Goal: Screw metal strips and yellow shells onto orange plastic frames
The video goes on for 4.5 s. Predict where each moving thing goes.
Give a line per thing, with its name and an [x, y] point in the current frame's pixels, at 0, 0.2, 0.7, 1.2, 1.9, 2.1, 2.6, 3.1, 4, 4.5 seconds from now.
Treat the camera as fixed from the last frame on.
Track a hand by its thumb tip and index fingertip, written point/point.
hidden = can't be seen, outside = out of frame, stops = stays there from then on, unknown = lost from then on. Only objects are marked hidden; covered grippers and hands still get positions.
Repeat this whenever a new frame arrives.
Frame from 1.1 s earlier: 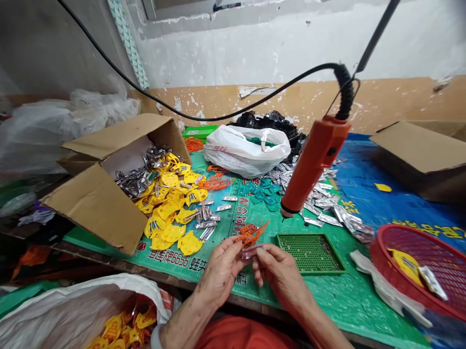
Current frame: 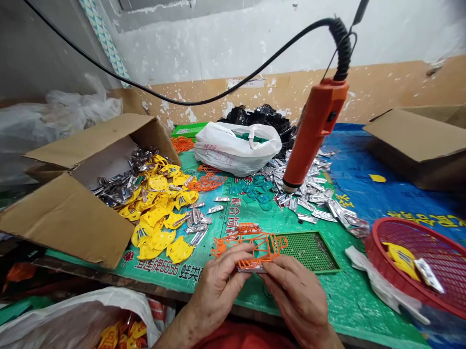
orange plastic frame: [251, 249] [251, 250] [251, 252] [251, 253] [254, 260] [254, 260] [259, 256] [261, 255] [248, 296] [244, 290]
silver metal strip: [252, 269] [254, 273] [255, 277] [253, 277] [256, 284] [255, 285] [259, 278] [262, 279] [248, 305] [245, 278]
left hand: [249, 270]/[259, 260] [250, 272]/[261, 259] [252, 276]/[264, 266] [248, 276]/[263, 271] [243, 283]/[261, 277] [242, 282]/[259, 279] [244, 277]/[256, 267] [246, 280]/[256, 283] [249, 319]/[242, 329] [253, 280]/[255, 287]
right hand: [265, 273]/[256, 268] [272, 277]/[263, 272] [270, 274]/[264, 273] [268, 275]/[264, 275] [271, 286]/[266, 288] [270, 286]/[265, 288] [274, 281]/[270, 280] [274, 281]/[269, 278] [248, 305]/[258, 313] [292, 243]/[295, 222]

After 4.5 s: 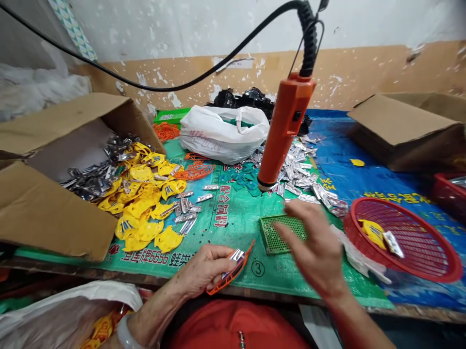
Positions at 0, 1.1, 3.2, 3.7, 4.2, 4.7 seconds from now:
orange plastic frame: [233, 271] [240, 264] [240, 259] [241, 259] [241, 265] [238, 258]
silver metal strip: [234, 261] [242, 253] [245, 243] [246, 244] [246, 249] [242, 242]
orange electric screwdriver: [285, 130] [306, 173] [321, 182] [320, 181] [320, 188] [342, 182]
left hand: [241, 262]/[244, 268] [250, 255]/[254, 263] [254, 249]/[255, 244] [254, 250]/[256, 246] [257, 252]/[260, 249] [252, 245]/[253, 241]
right hand: [278, 224]/[282, 204] [270, 186]/[279, 186] [263, 213]/[273, 202] [256, 214]/[266, 207] [252, 222]/[263, 222] [272, 213]/[282, 179]

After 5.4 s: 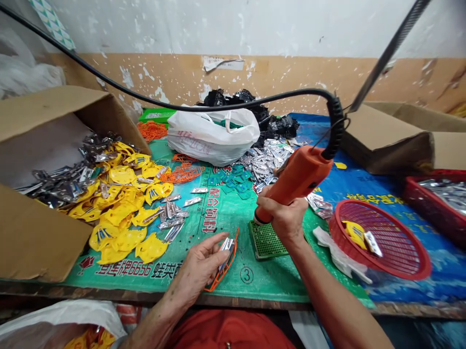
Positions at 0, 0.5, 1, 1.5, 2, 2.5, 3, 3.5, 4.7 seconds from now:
orange plastic frame: [224, 264] [225, 264] [227, 264] [229, 261] [228, 257] [227, 256] [227, 247] [227, 246] [231, 251]
orange electric screwdriver: [293, 183] [286, 185] [301, 189] hidden hidden hidden hidden hidden hidden
left hand: [232, 250]/[230, 236] [232, 255]/[235, 246] [234, 268]/[227, 236] [238, 271]/[237, 251] [239, 267]/[238, 250] [241, 265]/[238, 250] [237, 266]/[238, 249] [235, 267]/[238, 255] [234, 269]/[239, 255]
right hand: [257, 198]/[264, 197] [254, 200]/[260, 201] [271, 199]/[282, 194] [255, 249]/[272, 188] [254, 251]/[267, 195] [253, 250]/[261, 211] [247, 251]/[264, 195] [247, 255]/[262, 193] [236, 251]/[245, 219]

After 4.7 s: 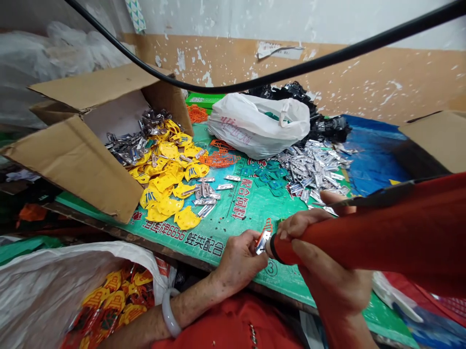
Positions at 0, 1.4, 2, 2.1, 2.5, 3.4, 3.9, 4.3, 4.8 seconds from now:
orange plastic frame: [262, 239] [258, 242] [241, 271] [225, 283] [175, 309] [221, 276] [256, 265] [263, 277] [257, 277]
silver metal strip: [262, 241] [246, 237] [226, 276] [210, 281] [156, 315] hidden hidden hidden hidden
orange electric screwdriver: [379, 234] [357, 173] [362, 125] stops
yellow plastic shell: [186, 218] [186, 218] [186, 218] [186, 218] [186, 218] [240, 252] [258, 256] [277, 277] [283, 283]
left hand: [264, 257]/[270, 246] [249, 234]/[252, 231] [227, 275]/[240, 250] [221, 278]/[230, 247] [174, 289]/[188, 264] [231, 277]/[239, 253] [254, 291]/[267, 256] [256, 303]/[286, 274] [267, 307]/[296, 285]
right hand: [290, 238]/[304, 211] [300, 184]/[313, 183] [241, 238]/[243, 228] [223, 244]/[227, 234] [191, 235]/[184, 227] [245, 253]/[235, 255] [248, 292]/[255, 244] [282, 338]/[290, 265] [286, 346]/[295, 268]

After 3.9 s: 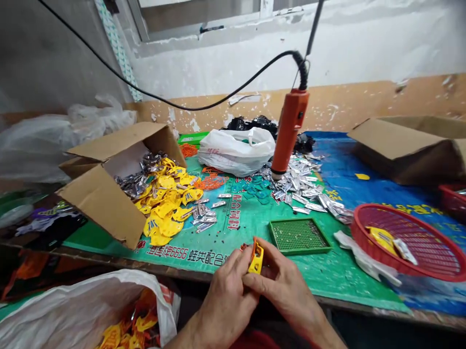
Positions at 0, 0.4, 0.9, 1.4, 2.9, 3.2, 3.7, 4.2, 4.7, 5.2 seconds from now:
orange plastic frame: [249, 257] [253, 261] [249, 263] [248, 261] [260, 314] [266, 311] [256, 309] [254, 298] [256, 297] [255, 293]
silver metal strip: hidden hidden hidden hidden [242, 314] [248, 303] [240, 302] [237, 299] hidden hidden
orange electric screwdriver: [290, 132] [290, 132] [290, 132] [290, 132] [290, 132] [290, 132] [290, 132] [290, 132] [284, 147] [286, 150]
yellow plastic shell: [256, 259] [274, 272] [280, 276] [277, 274] [248, 272] [262, 277] [260, 272] [256, 269] [258, 275] [253, 271]
left hand: [251, 282]/[257, 247] [253, 289]/[271, 255] [263, 289]/[280, 262] [262, 290]/[277, 264] [257, 287]/[262, 284] [265, 266]/[275, 283] [263, 262]/[269, 277] [262, 262]/[265, 275] [266, 266]/[267, 274] [260, 261]/[264, 264]
right hand: [243, 276]/[247, 241] [273, 303]/[273, 247] [277, 309]/[277, 249] [271, 303]/[275, 249] [269, 277]/[261, 248] [271, 275]/[267, 258] [261, 266]/[257, 260] unknown

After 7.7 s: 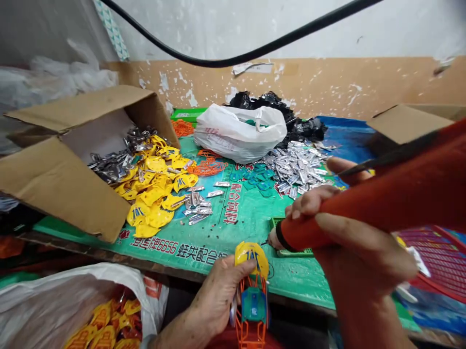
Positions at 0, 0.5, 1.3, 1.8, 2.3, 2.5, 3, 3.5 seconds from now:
orange plastic frame: [253, 305] [255, 307] [253, 311] [254, 314] [258, 297] stops
silver metal strip: [233, 310] [236, 312] [234, 317] [235, 318] [239, 302] stops
orange electric screwdriver: [379, 199] [366, 202] [367, 217] [414, 234] [350, 174] [336, 177] [332, 177] [323, 179]
left hand: [260, 260]/[262, 265] [262, 260]/[261, 269] [265, 262]/[263, 276] [265, 267]/[264, 277] [263, 257]/[264, 261] [263, 260]/[264, 258] stops
right hand: [315, 210]/[334, 165] [288, 226]/[299, 196] [286, 240]/[302, 193] [299, 247]/[320, 196] [299, 186]/[307, 187] [292, 189]/[301, 185] [290, 189]/[298, 188] [287, 190]/[296, 188]

